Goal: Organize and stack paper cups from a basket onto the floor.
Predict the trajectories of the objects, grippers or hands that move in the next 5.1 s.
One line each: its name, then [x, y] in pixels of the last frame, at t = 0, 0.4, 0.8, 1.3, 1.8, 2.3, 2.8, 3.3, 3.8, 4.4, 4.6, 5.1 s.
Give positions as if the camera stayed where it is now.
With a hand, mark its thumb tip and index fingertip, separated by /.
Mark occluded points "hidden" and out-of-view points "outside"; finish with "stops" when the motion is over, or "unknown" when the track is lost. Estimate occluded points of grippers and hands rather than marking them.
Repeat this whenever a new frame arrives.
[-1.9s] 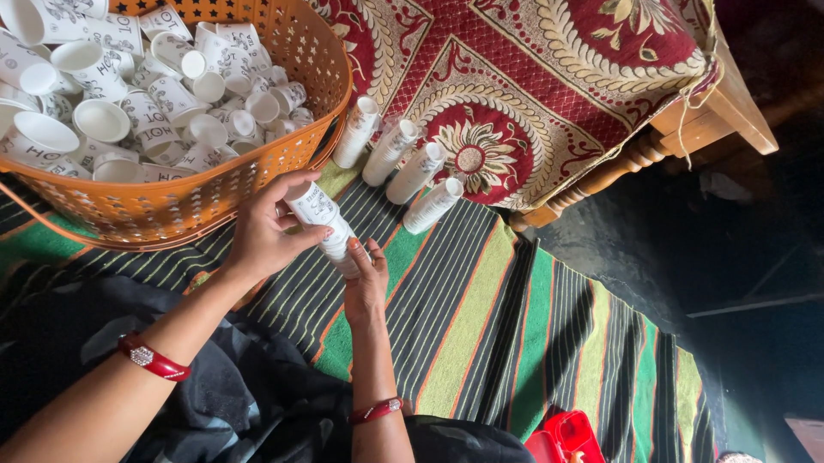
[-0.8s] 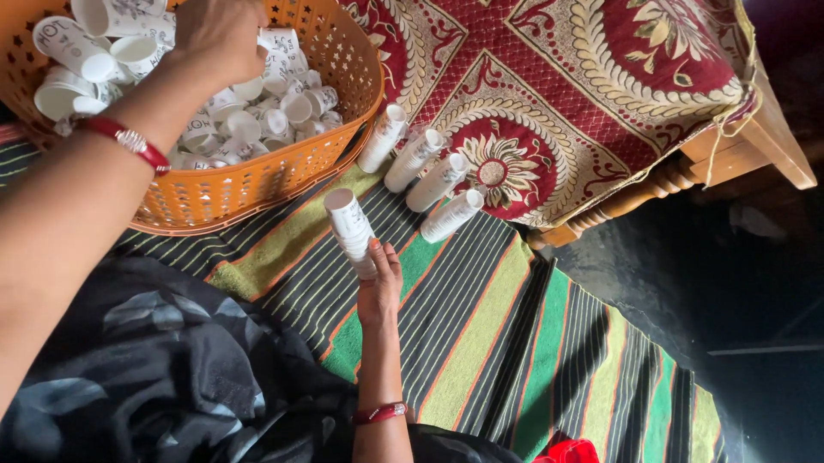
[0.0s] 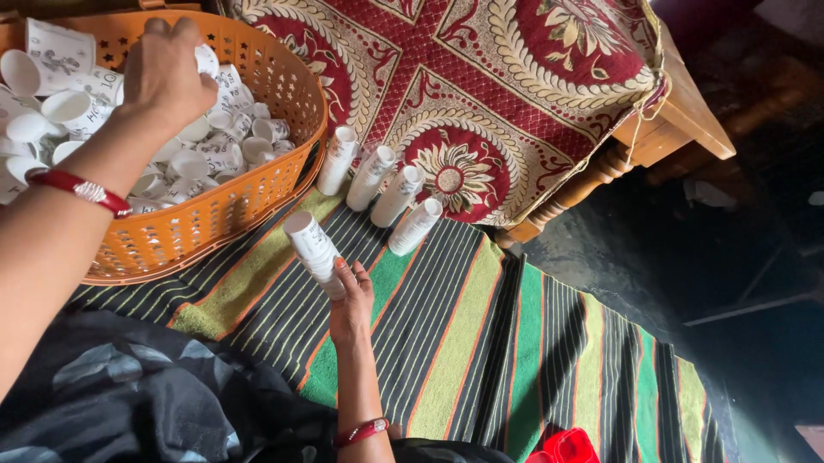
stack of white paper cups: [317, 255] [312, 256] [309, 261] [308, 256] [303, 257] [301, 251] [308, 253] [323, 251] [316, 245] [322, 242] [326, 241] [333, 244]
single white paper cup: [203, 62] [254, 194] [291, 231] [295, 236] hidden hidden hidden hidden hidden hidden hidden hidden
left hand: [205, 82]/[190, 42] [266, 201]/[239, 165] [295, 238]/[285, 203] [301, 249]/[293, 212] [298, 251]/[290, 214] [300, 251]/[293, 209] [310, 266]/[298, 206] [225, 313]/[220, 262] [323, 265]/[319, 258] [322, 259]/[323, 249] [324, 259]/[327, 247] [129, 223]/[144, 208]
right hand: [341, 264]/[355, 263] [339, 265]/[353, 264] [338, 266]/[352, 265] [337, 266]/[351, 264] [338, 267]/[349, 263] [331, 266]/[348, 262] [331, 266]/[348, 261] [342, 263]/[355, 260] [336, 255]/[339, 255] [338, 247]/[336, 250] [342, 248]/[338, 248] [351, 252]/[344, 247]

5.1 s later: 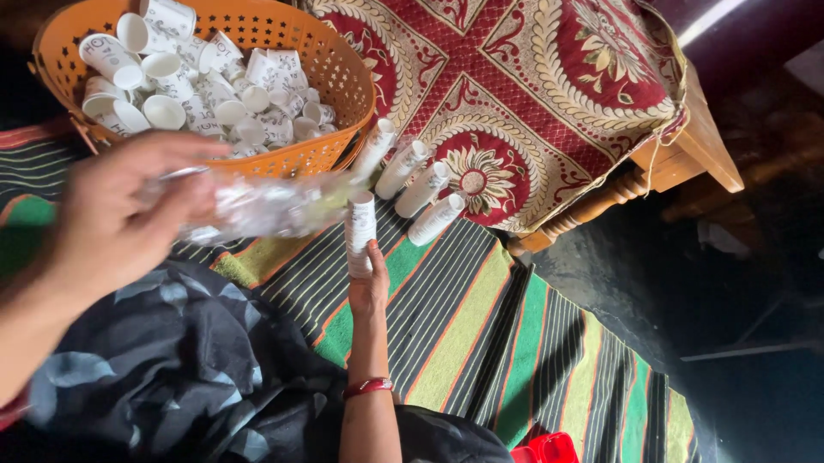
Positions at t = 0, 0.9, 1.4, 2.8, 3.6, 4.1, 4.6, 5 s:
stack of white paper cups: [362, 234] [338, 236] [345, 248] stops
clear plastic sleeve: [257, 206] [355, 196] [350, 202] [368, 247] [371, 233] [389, 234] [404, 240] [388, 268]
left hand: [199, 183]/[213, 171] [354, 248]/[347, 216] [346, 224]/[340, 208] [338, 222]/[339, 209] [330, 210]/[328, 198] [322, 199]/[322, 189] [323, 199]/[321, 196] [343, 220]/[342, 215]
right hand: [374, 246]/[368, 242] [361, 255]/[357, 255] [391, 255]/[386, 248] [448, 251]/[443, 234] [425, 276]/[444, 228] [486, 254]/[481, 253] [505, 260]/[503, 257] [463, 252]/[478, 243]

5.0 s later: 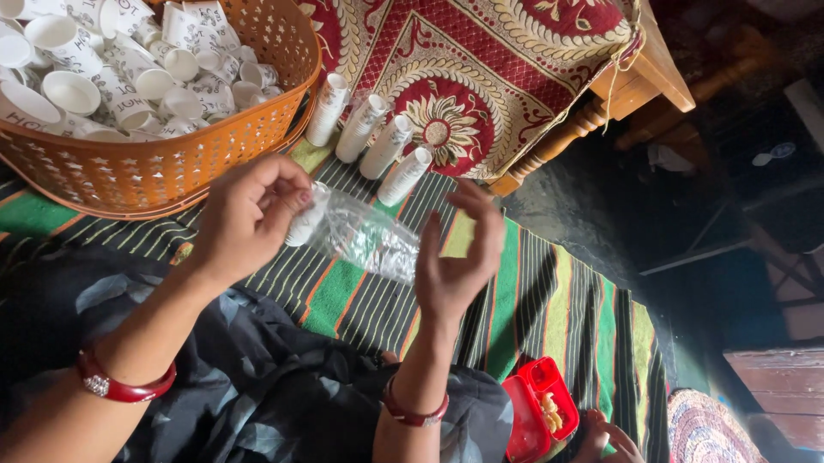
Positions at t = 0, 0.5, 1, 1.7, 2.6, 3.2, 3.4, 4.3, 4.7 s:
clear plastic sleeve: [360, 234] [366, 227] [363, 233] [352, 275] [334, 267] [284, 223] [286, 261] [242, 267] [249, 264]
left hand: [304, 188]/[302, 182] [329, 223]/[326, 199] [323, 215]/[318, 190] [311, 207]/[313, 205] [321, 224]/[328, 216] [242, 202]/[249, 190] [240, 226]/[266, 212] [214, 241]/[236, 223] [199, 240]/[221, 214]
right hand: [437, 208]/[452, 197] [376, 201]/[377, 193] [375, 207]/[378, 199] [361, 219]/[372, 210] [389, 237]/[396, 232] [296, 235]/[316, 199] [286, 262]/[304, 199] [325, 240]/[308, 243] [341, 239]/[296, 235]

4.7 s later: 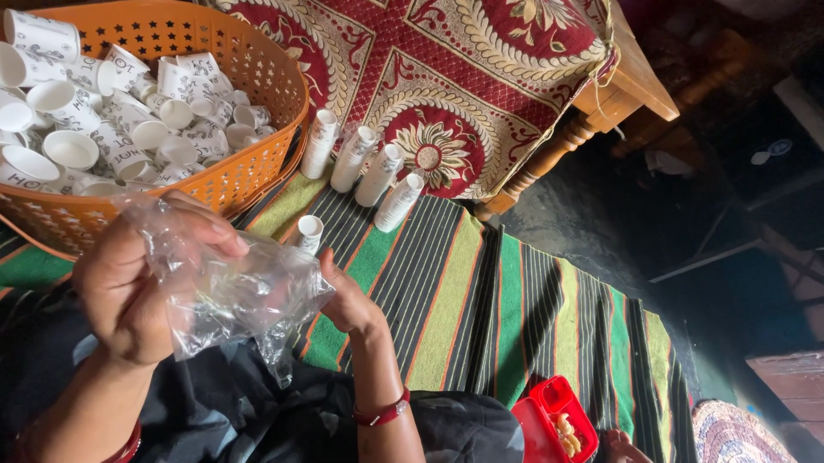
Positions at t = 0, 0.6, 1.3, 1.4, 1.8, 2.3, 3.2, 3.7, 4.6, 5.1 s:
clear plastic sleeve: [238, 286] [263, 313] [349, 161] [367, 159] [407, 155] [308, 296] [320, 304] [276, 290] [282, 279] [284, 228]
left hand: [182, 262]/[203, 237] [212, 247]/[224, 256] [298, 232]/[305, 237] [302, 219]/[317, 237] [321, 215]/[309, 213] [314, 201]/[321, 200] [297, 204]/[298, 208] [293, 207]/[301, 207] [284, 225]/[287, 225] [274, 248]/[276, 252]
right hand: [330, 257]/[289, 257] [328, 284]/[277, 278] [342, 231]/[348, 217] [344, 224]/[350, 212] [362, 197]/[375, 197] [324, 228]/[334, 204] [357, 212]/[347, 211] [337, 219]/[331, 213] [313, 243]/[307, 245] [309, 264]/[309, 265]

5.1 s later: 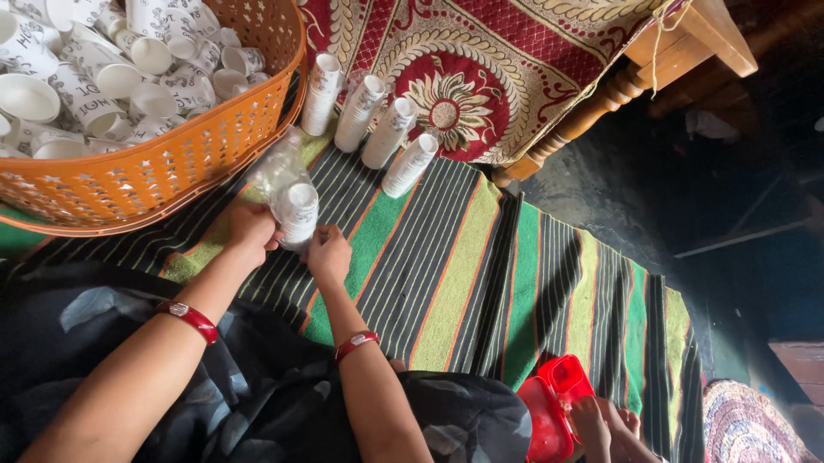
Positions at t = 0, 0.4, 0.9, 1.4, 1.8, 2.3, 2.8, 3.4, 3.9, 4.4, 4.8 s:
stack of white paper cups: [299, 216] [298, 211] [308, 215] [301, 213] [301, 210] [293, 189] [319, 214] [321, 216] [315, 213] stops
clear plastic sleeve: [288, 190] [295, 191] [312, 207] [303, 212] [305, 207] [298, 193] [325, 204] [324, 203] [329, 198] [310, 216] [312, 218]
left hand: [278, 211]/[280, 216] [310, 239]/[285, 168] [313, 242]/[304, 209] [319, 239]/[310, 179] [319, 230]/[307, 204] [290, 182]/[271, 172] [321, 215]/[325, 185] [312, 187]/[312, 170] [323, 212]/[319, 165] [315, 230]/[314, 199] [324, 224]/[317, 196]
right hand: [315, 230]/[316, 231] [312, 236]/[317, 234] [289, 241]/[315, 182] [272, 233]/[280, 213] [287, 246]/[312, 206] [322, 221]/[327, 203] [343, 185]/[351, 178] [331, 203]/[334, 186] [349, 186]/[357, 176] [331, 225]/[326, 207] [326, 234]/[325, 193]

